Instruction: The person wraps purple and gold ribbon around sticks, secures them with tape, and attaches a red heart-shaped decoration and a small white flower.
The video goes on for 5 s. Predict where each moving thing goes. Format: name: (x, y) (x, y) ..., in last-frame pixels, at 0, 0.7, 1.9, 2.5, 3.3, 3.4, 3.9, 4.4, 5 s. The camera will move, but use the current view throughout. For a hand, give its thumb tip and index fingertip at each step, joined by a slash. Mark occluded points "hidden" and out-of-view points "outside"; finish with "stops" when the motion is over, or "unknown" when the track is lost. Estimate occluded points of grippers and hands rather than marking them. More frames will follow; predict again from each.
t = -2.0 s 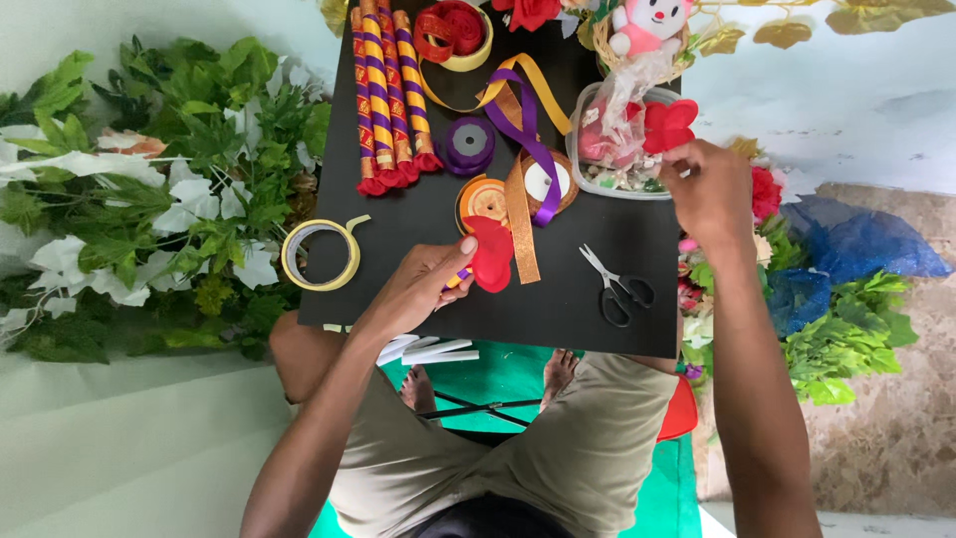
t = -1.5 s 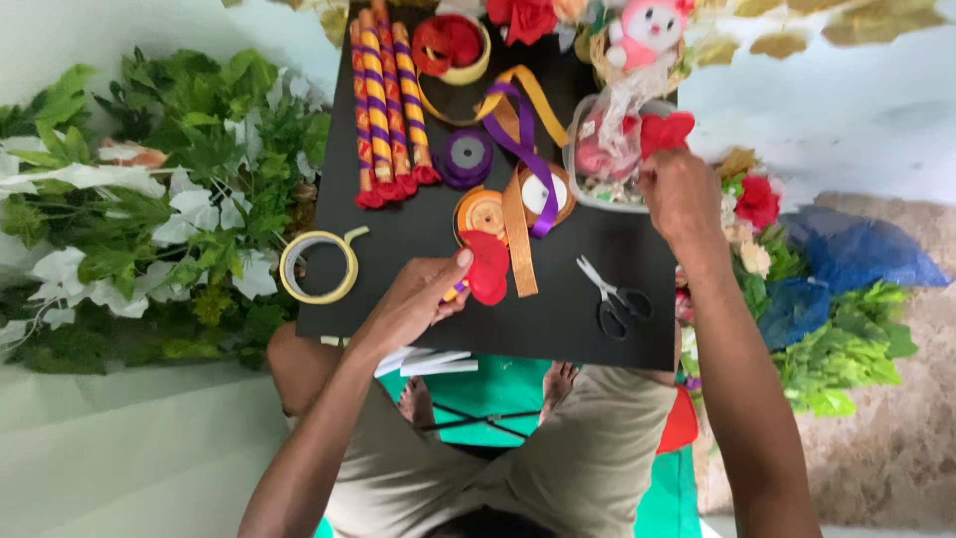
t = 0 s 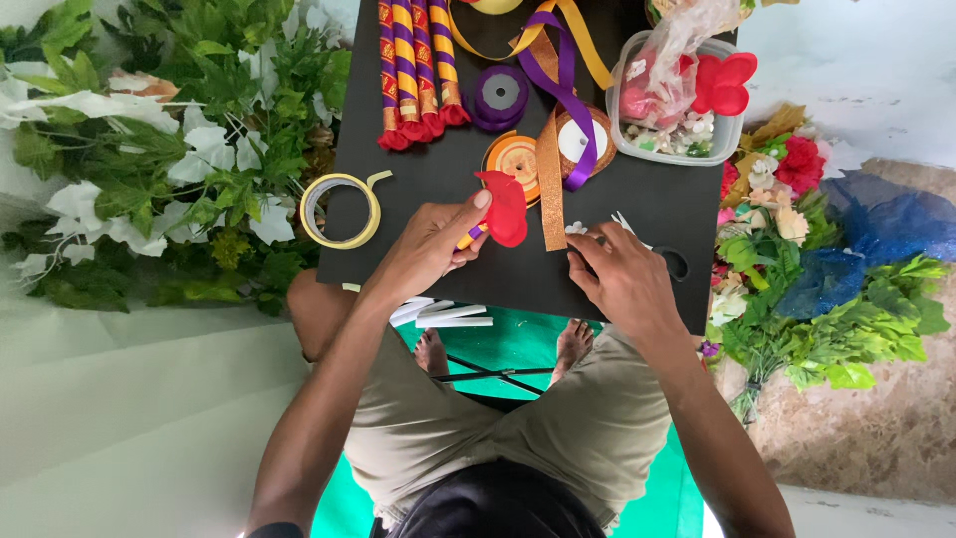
ribbon-wrapped stick with red petal tip: (474, 235) (478, 238) (501, 230) (504, 237) (486, 245) (478, 251) (469, 250) (458, 258) (452, 267)
small white flower: (575, 230) (587, 224) (548, 207) (540, 214) (542, 231) (544, 234) (540, 235) hidden hidden
left hand: (486, 195)/(474, 251) (497, 198)/(480, 252) (522, 215)/(489, 265) (524, 225)/(488, 272) (503, 256)/(480, 275) (517, 257)/(491, 275) (520, 242)/(475, 273) (530, 261)/(476, 285) (530, 286)/(479, 295)
right hand: (571, 257)/(572, 241) (596, 232)/(588, 222) (555, 207)/(545, 199) (548, 217)/(539, 206) (539, 234)/(522, 223) (537, 237)/(524, 238) (542, 238)/(540, 235) (531, 259)/(533, 243) (539, 280)/(529, 267)

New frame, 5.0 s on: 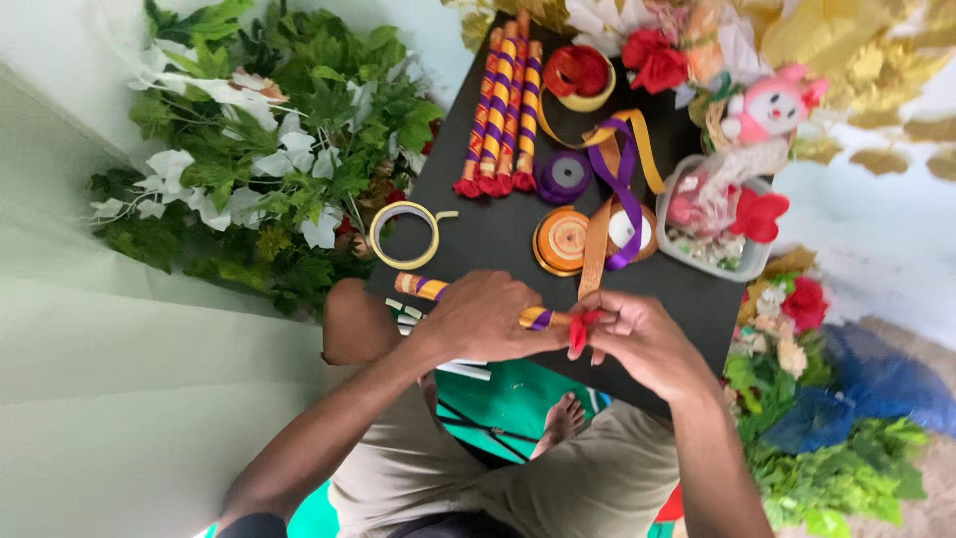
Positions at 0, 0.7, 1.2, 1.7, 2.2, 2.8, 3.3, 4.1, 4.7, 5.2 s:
ribbon-wrapped stick with red petal tip: (500, 306) (500, 345) (504, 355) (556, 419) (543, 401) (546, 112) (541, 113) (539, 116) (530, 128) (530, 128)
left hand: (575, 338)/(519, 337) (575, 390)/(497, 372) (577, 403)/(502, 378) (595, 533)/(571, 452) (547, 490)/(556, 453) (344, 371)/(353, 375) (340, 354)/(350, 367) (342, 352)/(349, 372) (335, 351)/(343, 368) (339, 344)/(344, 369)
right hand: (573, 339)/(566, 325) (577, 374)/(568, 372) (589, 388)/(567, 367) (561, 380)/(549, 412) (527, 368)/(512, 375) (540, 63)/(576, 83) (529, 69)/(564, 58) (533, 66)/(565, 63) (420, 121)/(445, 127) (520, 384)/(564, 380)

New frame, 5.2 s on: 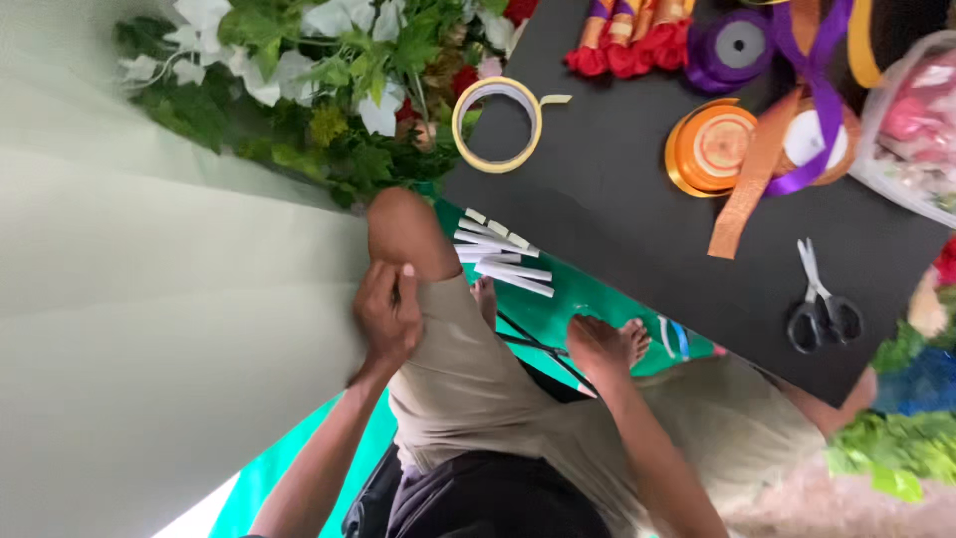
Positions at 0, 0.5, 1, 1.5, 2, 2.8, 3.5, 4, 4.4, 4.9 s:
roll of yellow tape: (496, 126) (496, 126) (496, 126) (496, 126) (496, 126) (501, 285) (515, 336) (518, 332) (511, 324) (512, 322)
left hand: (404, 266)/(407, 292) (391, 274)/(406, 296) (405, 268)/(415, 292) (414, 265)/(417, 295) (520, 212)/(477, 183) (504, 271)/(529, 231) (534, 333)/(544, 296) (537, 326)/(545, 296) (531, 319)/(538, 281) (532, 315)/(538, 272)
right hand: (587, 323)/(636, 323) (526, 334)/(537, 329) (521, 328)/(531, 320) (517, 335)/(526, 320) (537, 371)/(548, 368) (596, 406)/(584, 375) (563, 283)/(563, 272) (544, 270)/(550, 269) (539, 261)/(548, 259) (543, 259)/(551, 257)

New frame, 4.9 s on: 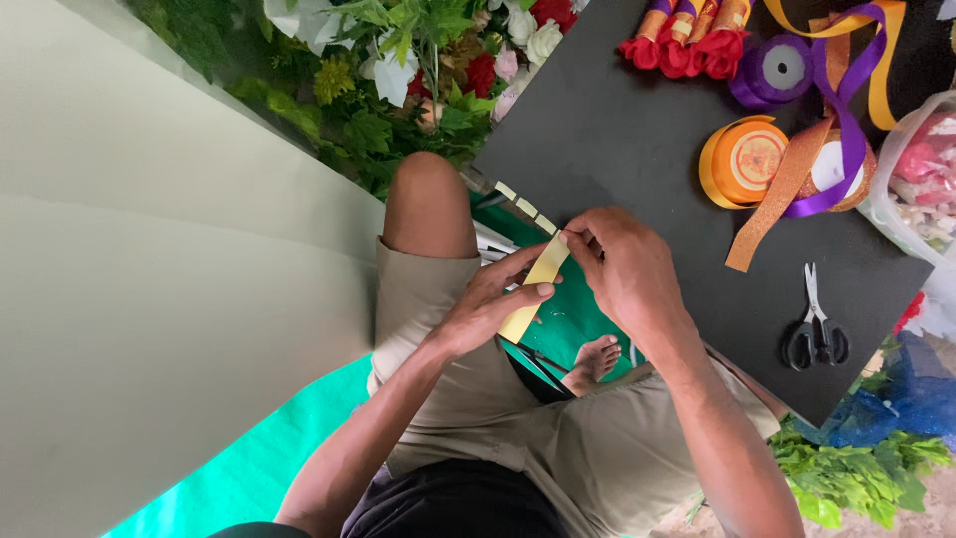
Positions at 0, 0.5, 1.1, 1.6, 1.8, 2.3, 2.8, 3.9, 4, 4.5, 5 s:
roll of yellow tape: (530, 296) (529, 297) (529, 297) (528, 295) (528, 295) (525, 295) (514, 316) (514, 307) (517, 304) (518, 299) (521, 298)
black-handled scissors: (816, 320) (816, 320) (816, 320) (816, 320) (816, 320) (816, 320) (816, 320) (816, 320) (816, 320) (816, 320) (821, 349)
left hand: (555, 290)/(558, 249) (556, 289)/(561, 249) (552, 291)/(554, 249) (554, 292)/(553, 248) (553, 291)/(552, 245) (548, 291)/(550, 261) (537, 318)/(540, 291) (563, 258)/(566, 260) (564, 255)/(568, 259) (561, 249)/(569, 255) (563, 248)/(565, 267)
right hand: (568, 235)/(576, 234) (568, 235)/(577, 234) (565, 232)/(577, 225) (566, 232)/(582, 227) (577, 243)/(596, 242) (564, 230)/(598, 238) (564, 230)/(597, 241) (566, 230)/(594, 239) (567, 236)/(595, 242) (803, 346)/(847, 333) (805, 371)/(846, 370)

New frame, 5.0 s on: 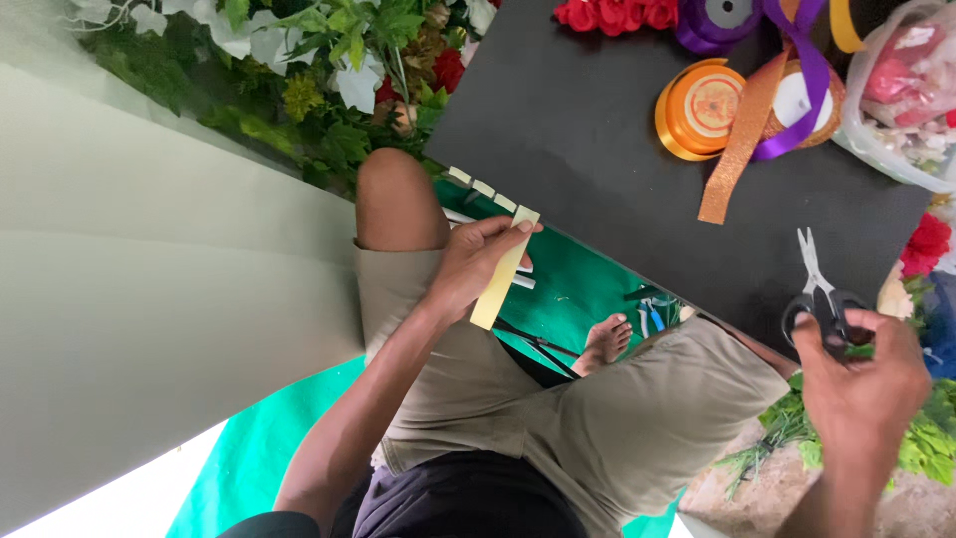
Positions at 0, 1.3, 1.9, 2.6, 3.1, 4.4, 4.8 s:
roll of yellow tape: (497, 281) (499, 282) (498, 281) (497, 280) (476, 299) (521, 295) (518, 294)
black-handled scissors: (820, 294) (583, 257) (572, 249) (576, 249) (576, 252) (561, 194) (563, 190)
left hand: (529, 225)/(536, 244) (532, 224)/(536, 240) (533, 226)/(537, 239) (533, 223)/(537, 238) (506, 246)/(508, 258) (557, 237)/(558, 245) (554, 237)/(557, 244)
right hand: (806, 319)/(850, 312) (574, 273)/(613, 292) (569, 266)/(615, 283) (574, 265)/(615, 277) (574, 273)/(616, 283) (560, 221)/(591, 206) (567, 219)/(598, 207)

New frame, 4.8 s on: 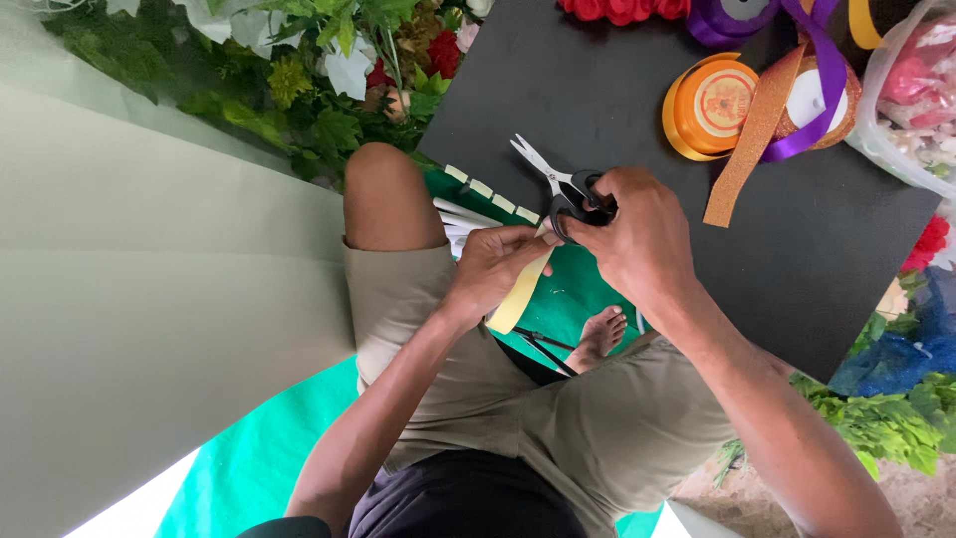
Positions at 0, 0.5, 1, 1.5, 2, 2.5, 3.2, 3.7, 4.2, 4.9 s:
roll of yellow tape: (515, 296) (515, 292) (516, 293) (515, 292) (514, 292) (510, 298) (475, 141) (498, 97) (505, 68) (505, 68)
black-handled scissors: (563, 188) (594, 231) (614, 278) (599, 268) (599, 267) (602, 270) (683, 282) (686, 281) (640, 272) (613, 303)
left hand: (553, 238)/(556, 245) (552, 238)/(553, 250) (555, 238)/(554, 255) (555, 238)/(554, 253) (555, 238)/(555, 254) (550, 243)/(550, 258) (508, 49)/(516, 64) (540, 7)/(535, 11) (622, 117)/(617, 85) (572, 279)/(581, 282)
right hand: (567, 220)/(599, 208) (603, 266)/(622, 259) (603, 296)/(646, 326) (588, 287)/(642, 309) (595, 294)/(643, 307) (593, 286)/(640, 302) (690, 325)/(712, 311) (686, 318)/(713, 295) (650, 309)/(679, 277) (627, 334)/(647, 300)

